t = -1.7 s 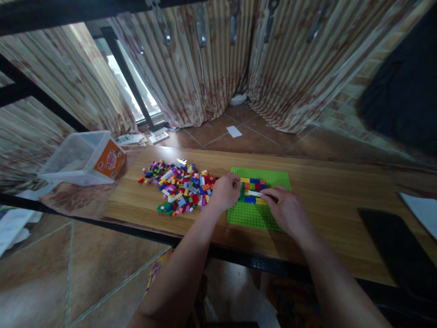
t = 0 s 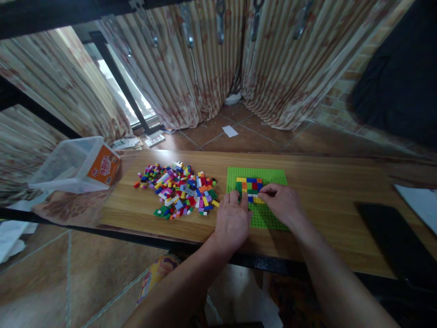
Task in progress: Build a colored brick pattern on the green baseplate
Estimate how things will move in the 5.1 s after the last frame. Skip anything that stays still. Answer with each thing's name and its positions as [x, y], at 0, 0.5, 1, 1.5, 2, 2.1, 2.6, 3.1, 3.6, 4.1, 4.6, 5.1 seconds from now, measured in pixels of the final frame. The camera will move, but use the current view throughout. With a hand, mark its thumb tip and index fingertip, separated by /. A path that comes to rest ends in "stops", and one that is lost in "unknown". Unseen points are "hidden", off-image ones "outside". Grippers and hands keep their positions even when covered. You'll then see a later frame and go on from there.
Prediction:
long white brick: [253, 196] [253, 196] [254, 196] [243, 205] stops
dark green brick: hidden hidden hidden hidden hidden hidden hidden [213, 194] [227, 181] [242, 188] stops
left hand: [251, 212]/[247, 194] [249, 210]/[246, 196] [250, 209]/[247, 194] [204, 179]/[207, 170] [202, 191]/[210, 187] [201, 192]/[209, 190] [208, 199]/[217, 191] [211, 196]/[218, 193] [229, 184]/[235, 183] [242, 183]/[242, 194] [228, 183]/[235, 178] [232, 184]/[236, 179]
right hand: [260, 193]/[258, 195] [260, 193]/[258, 195] [262, 191]/[259, 194] [241, 195]/[243, 179] [245, 205]/[246, 188] [245, 205]/[246, 188] [235, 201]/[236, 190] [254, 186]/[252, 182] [251, 187]/[248, 180] [245, 191]/[237, 184] [244, 186]/[241, 182] [241, 187]/[239, 182]

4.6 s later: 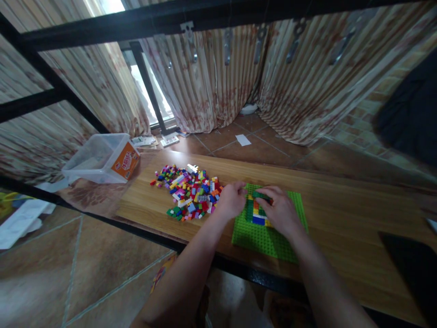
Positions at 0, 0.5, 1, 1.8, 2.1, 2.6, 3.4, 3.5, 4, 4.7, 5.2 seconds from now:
gray brick: hidden hidden hidden hidden hidden hidden hidden hidden [197, 191] [258, 199] [258, 203]
left hand: [242, 192]/[249, 188] [246, 194]/[250, 189] [246, 194]/[248, 188] [249, 195]/[248, 186] [249, 195]/[249, 185] [250, 194]/[253, 187] [204, 193]/[213, 185] [192, 198]/[203, 191] [195, 199]/[201, 195] [256, 202]/[261, 202] [244, 196]/[250, 189]
right hand: [258, 197]/[254, 193] [255, 198]/[253, 192] [258, 196]/[254, 196] [257, 196]/[254, 195] [257, 197]/[254, 196] [261, 195]/[257, 196] [279, 194]/[273, 192] [281, 194]/[276, 194] [280, 195]/[276, 195] [262, 204]/[257, 199] [262, 204]/[260, 201]

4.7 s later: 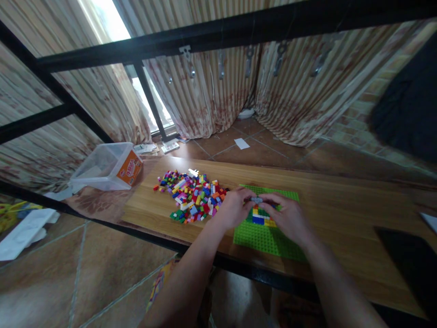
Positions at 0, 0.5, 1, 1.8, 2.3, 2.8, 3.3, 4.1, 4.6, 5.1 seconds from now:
left hand: [255, 203]/[260, 203] [244, 198]/[249, 190] [247, 195]/[252, 193] [254, 200]/[252, 194] [253, 200]/[252, 196] [233, 182]/[237, 181] [197, 170]/[199, 168] [197, 174]/[199, 173] [230, 195]/[232, 184] [245, 202]/[249, 196]
right hand: [261, 204]/[257, 199] [261, 204]/[260, 202] [261, 204]/[260, 202] [261, 203]/[260, 203] [260, 205]/[259, 204] [273, 196]/[270, 193] [240, 209]/[237, 209] [204, 212]/[201, 208] [240, 191]/[239, 192] [257, 191]/[255, 195]

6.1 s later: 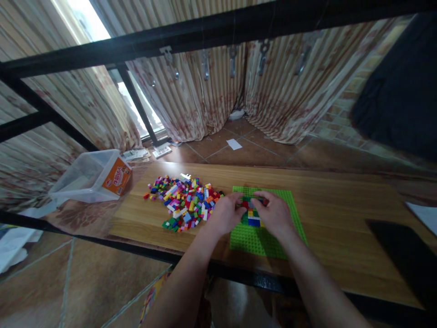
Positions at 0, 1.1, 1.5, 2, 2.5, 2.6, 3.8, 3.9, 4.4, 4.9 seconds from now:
left hand: [243, 208]/[244, 196] [243, 203]/[247, 206] [241, 204]/[246, 208] [241, 208]/[245, 209] [240, 208]/[244, 214] [240, 208]/[244, 214] [194, 189]/[199, 187] [180, 191]/[182, 186] [181, 197]/[176, 193] [179, 189]/[178, 187]
right hand: [254, 198]/[253, 195] [250, 202]/[249, 194] [249, 202]/[252, 188] [251, 206]/[254, 188] [250, 206]/[256, 186] [250, 206]/[257, 186] [251, 203]/[258, 188] [252, 202]/[258, 189] [252, 202]/[255, 193] [251, 201]/[253, 193]

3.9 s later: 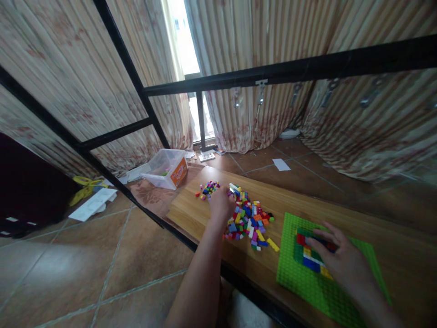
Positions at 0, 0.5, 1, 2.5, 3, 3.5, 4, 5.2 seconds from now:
pink and orange brick cluster: hidden hidden hidden [306, 219] [311, 225] [310, 227] [312, 232] [319, 237]
blue and pale blue brick piece: hidden hidden [232, 188] [296, 209] [302, 215] [300, 217] [304, 218] [310, 223]
pale pink brick: hidden hidden [228, 193] [295, 216] hidden hidden hidden hidden
left hand: [230, 198]/[232, 194] [228, 204]/[224, 199] [230, 196]/[229, 194] [313, 221]/[308, 222] [317, 224]/[313, 232] [318, 225]/[311, 234] [315, 225]/[311, 236] [324, 228]/[319, 244]
right hand: [309, 236]/[318, 223] [309, 237]/[312, 227] [309, 235]/[310, 226] [314, 230]/[308, 229] [312, 227]/[310, 235] [313, 229]/[309, 237] [316, 223]/[312, 234] [324, 224]/[322, 233]

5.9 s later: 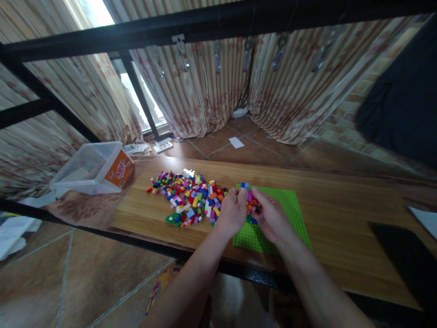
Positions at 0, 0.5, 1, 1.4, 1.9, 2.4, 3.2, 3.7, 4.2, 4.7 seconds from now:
pink and orange brick cluster: [252, 202] [247, 208] [224, 202] [223, 203] hidden hidden hidden hidden hidden hidden
blue and pale blue brick piece: [245, 186] [244, 188] [206, 183] [209, 186] [217, 184] [233, 186] [227, 196] [226, 204] [227, 209] [225, 210]
pale pink brick: hidden hidden hidden hidden [214, 191] [231, 196] [214, 189] [209, 193] hidden hidden
left hand: [246, 189]/[245, 200] [244, 190]/[245, 200] [204, 183]/[205, 195] [210, 189]/[208, 192] [213, 185]/[212, 198] [234, 192]/[233, 201] [222, 189]/[218, 201] [209, 201]/[212, 199] [187, 194]/[190, 187] [166, 180]/[155, 172]
right hand: [251, 190]/[250, 198] [246, 195]/[246, 199] [222, 203]/[219, 203] [223, 206]/[219, 199] [226, 203]/[220, 199] [232, 190]/[233, 197] [225, 198]/[226, 204] [228, 209]/[226, 208] stops

